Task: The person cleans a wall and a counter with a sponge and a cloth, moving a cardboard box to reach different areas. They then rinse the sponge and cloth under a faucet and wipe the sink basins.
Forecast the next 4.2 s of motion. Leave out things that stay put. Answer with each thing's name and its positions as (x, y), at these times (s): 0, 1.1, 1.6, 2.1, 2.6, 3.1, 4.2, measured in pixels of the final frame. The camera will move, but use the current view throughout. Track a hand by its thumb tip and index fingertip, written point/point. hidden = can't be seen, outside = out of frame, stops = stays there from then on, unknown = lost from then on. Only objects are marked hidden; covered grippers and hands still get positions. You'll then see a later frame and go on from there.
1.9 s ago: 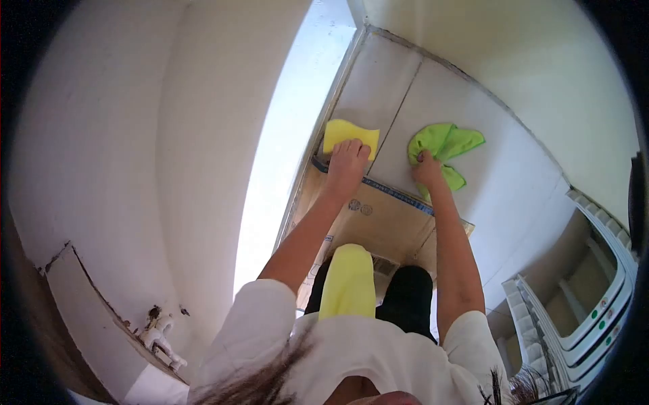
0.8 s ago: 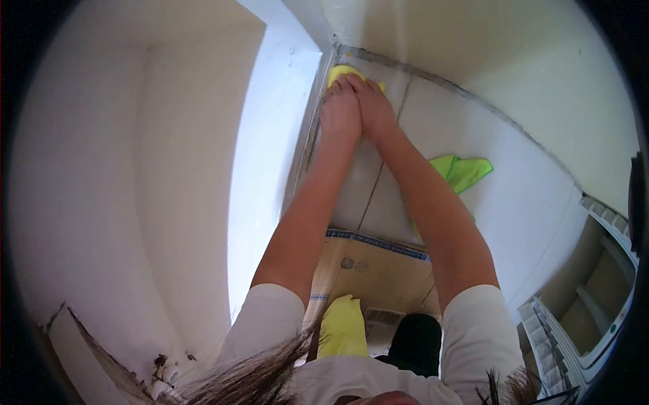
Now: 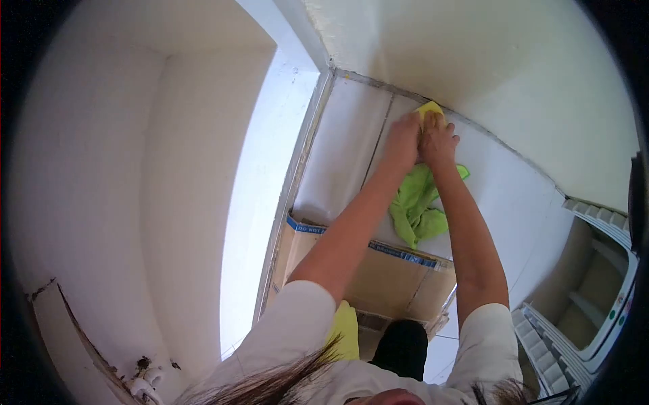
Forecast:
yellow sponge with dark green scouring side: (430, 114) (353, 80) (345, 76) (348, 77) (515, 159) (411, 105) (537, 240)
left hand: (416, 134)/(419, 117) (344, 138)/(340, 126) (344, 136)/(338, 127) (342, 139)/(342, 132) (341, 138)/(342, 130) (341, 138)/(343, 129) (375, 163)/(372, 143)
right hand: (427, 132)/(429, 113) (348, 91)/(354, 85) (333, 87)/(336, 79) (351, 96)/(354, 84) (506, 171)/(507, 156) (423, 113)/(422, 103) (535, 254)/(545, 235)

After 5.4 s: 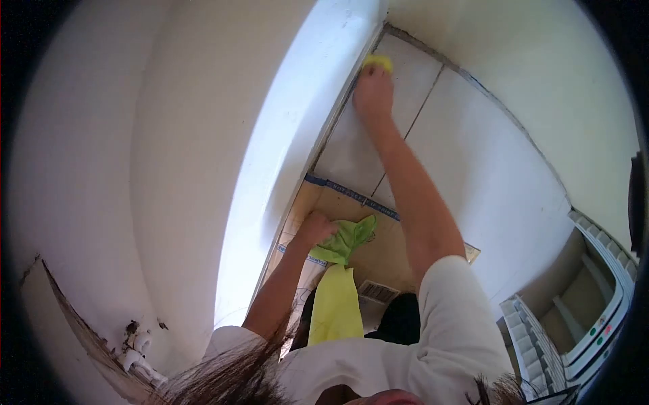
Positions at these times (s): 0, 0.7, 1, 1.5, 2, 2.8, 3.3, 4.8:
yellow sponge with dark green scouring side: (377, 66) (393, 42) (523, 155) (417, 41) (558, 178) (539, 260) (532, 218) (496, 238)
green microfiber cloth: (346, 240) (341, 241) (344, 240) (336, 240) (330, 236) (330, 235) (332, 235) (342, 236)
left hand: (334, 232)/(327, 228) (329, 230)/(324, 228) (332, 229)/(330, 228) (323, 228)/(322, 230) (319, 226)/(316, 226) (320, 221)/(317, 222) (323, 222)/(322, 221) (331, 225)/(328, 225)
right hand: (363, 81)/(367, 74) (377, 52)/(379, 42) (505, 141)/(506, 139) (418, 54)/(420, 49) (550, 179)/(555, 172) (535, 246)/(541, 250) (522, 213)/(526, 214) (500, 230)/(487, 227)

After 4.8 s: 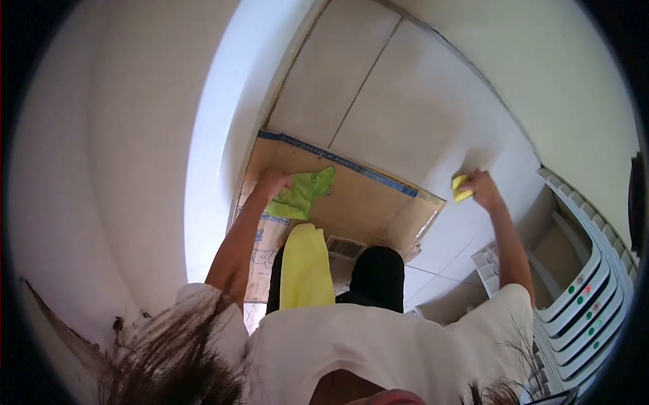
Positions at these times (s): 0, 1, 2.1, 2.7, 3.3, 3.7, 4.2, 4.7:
yellow sponge with dark green scouring side: (462, 188) (332, 102) (510, 117) (518, 131) (541, 167) (515, 207) (540, 185) (484, 246)
green microfiber cloth: (301, 192) (302, 193) (274, 192) (261, 191) (282, 192) (286, 193) stops
left hand: (289, 182)/(286, 183) (290, 183)/(284, 183) (263, 177)/(270, 174) (253, 176)/(258, 176) (273, 179)/(278, 179) (285, 178)/(288, 177) (290, 180)/(294, 179) (284, 181)/(289, 181)
right hand: (466, 181)/(452, 178) (349, 122)/(339, 111) (511, 124)/(511, 118) (520, 144)/(523, 140) (533, 160)/(536, 160) (503, 203)/(510, 205) (536, 184)/(541, 186) (479, 235)/(481, 240)

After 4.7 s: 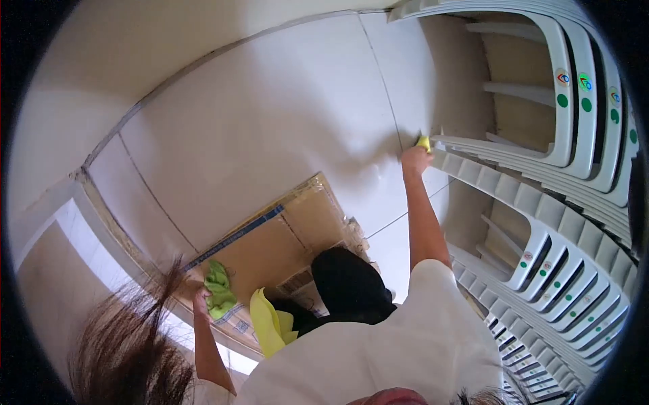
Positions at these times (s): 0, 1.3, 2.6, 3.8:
yellow sponge with dark green scouring side: (423, 145) (423, 216) (398, 195) hidden
green microfiber cloth: (219, 290) (219, 287) outside hidden
left hand: (208, 290)/(213, 283) (208, 288)/(215, 281) outside unknown
right hand: (406, 142)/(415, 142) (407, 207)/(415, 210) (403, 197)/(392, 159) unknown

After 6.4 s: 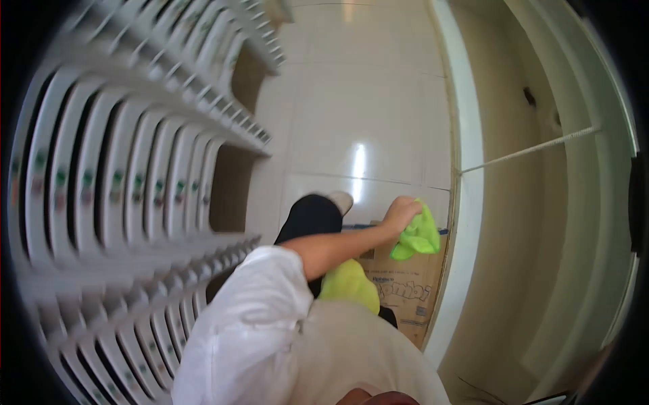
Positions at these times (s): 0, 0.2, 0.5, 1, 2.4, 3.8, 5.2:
green microfiber cloth: hidden (440, 203) (437, 193) (418, 227) hidden (574, 26) hidden

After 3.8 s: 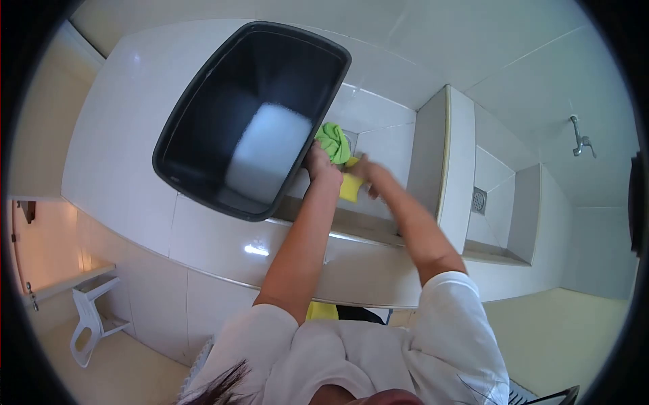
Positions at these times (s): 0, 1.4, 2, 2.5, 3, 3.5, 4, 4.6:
yellow sponge with dark green scouring side: (351, 181) (352, 99) (367, 101) (362, 126) (387, 182) (391, 180) (331, 212) (363, 176)
right hand: (344, 159)/(367, 143) (357, 76)/(346, 83) (367, 91)/(371, 93) (367, 132)/(368, 127) (386, 186)/(386, 173) (388, 180)/(389, 173) (331, 199)/(338, 189) (371, 178)/(365, 173)

